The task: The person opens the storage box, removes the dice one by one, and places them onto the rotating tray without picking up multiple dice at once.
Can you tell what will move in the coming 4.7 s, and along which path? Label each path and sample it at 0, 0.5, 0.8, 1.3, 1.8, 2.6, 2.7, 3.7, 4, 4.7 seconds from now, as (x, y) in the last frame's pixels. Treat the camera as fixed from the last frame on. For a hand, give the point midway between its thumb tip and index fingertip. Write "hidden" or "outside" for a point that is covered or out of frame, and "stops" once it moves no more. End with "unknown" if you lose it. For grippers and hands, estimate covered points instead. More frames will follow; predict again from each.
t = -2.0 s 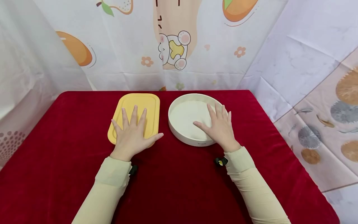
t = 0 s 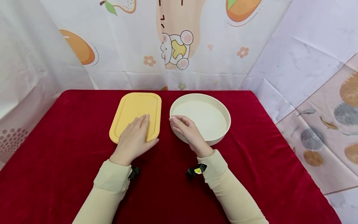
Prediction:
yellow storage box lid: (137, 115) (137, 115) (137, 116) (137, 116) (135, 113) (121, 96) (117, 97) (98, 105) (96, 109) (95, 113)
left hand: (151, 128) (151, 139) (153, 137) (153, 137) (149, 129) (109, 104) (103, 102) (65, 107) (61, 113) (60, 119)
right hand: (171, 117) (163, 123) (159, 128) (157, 132) (155, 134) stops

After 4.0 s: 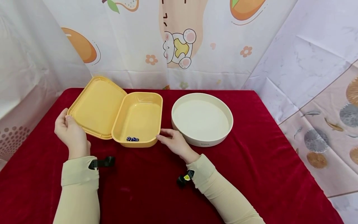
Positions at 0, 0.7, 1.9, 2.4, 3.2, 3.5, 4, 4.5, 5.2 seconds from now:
yellow storage box lid: (98, 108) (97, 112) (99, 118) stops
left hand: (62, 111) (62, 118) (65, 133) (67, 135) (72, 126) (79, 117) (93, 108) (112, 107) (139, 117)

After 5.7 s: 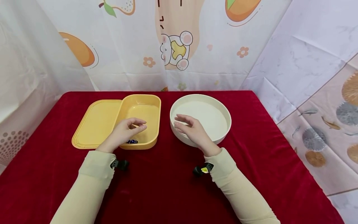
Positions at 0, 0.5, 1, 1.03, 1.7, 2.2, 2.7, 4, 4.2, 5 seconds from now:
blue die with white pips: hidden hidden hidden hidden hidden hidden hidden (152, 130) (151, 126) (151, 112)
left hand: (143, 126) (143, 134) (143, 141) (143, 141) (140, 142) (142, 141) (146, 141) (151, 133) (150, 128) (151, 113)
right hand: (174, 119) (201, 109) (223, 101) (223, 102) (228, 105) (228, 105) (234, 106) (238, 108) (238, 110) (232, 113)

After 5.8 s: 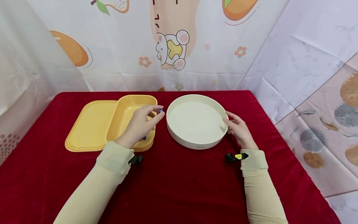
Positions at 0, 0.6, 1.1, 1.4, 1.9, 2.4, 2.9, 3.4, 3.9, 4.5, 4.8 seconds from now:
blue die with white pips: (161, 111) (171, 110) (179, 112) (183, 114) (192, 119) (197, 125) (196, 127) stops
left hand: (162, 111) (173, 110) (180, 113) (185, 115) (193, 121) (198, 128) stops

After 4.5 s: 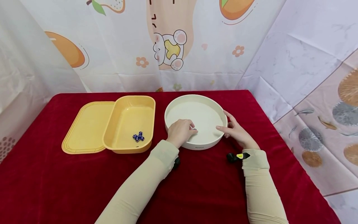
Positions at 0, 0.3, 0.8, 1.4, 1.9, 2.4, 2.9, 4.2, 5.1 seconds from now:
left hand: (194, 131) (195, 129) (198, 128) (195, 123) (186, 122) (158, 118) (141, 120) (141, 131) (140, 134)

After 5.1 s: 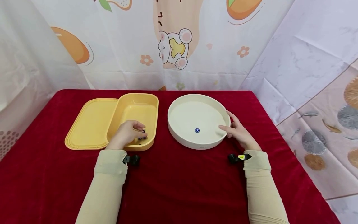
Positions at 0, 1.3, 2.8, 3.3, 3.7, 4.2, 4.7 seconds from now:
blue die with white pips: (143, 131) (143, 132) (145, 135) (146, 135) (146, 135) (146, 135) (149, 137)

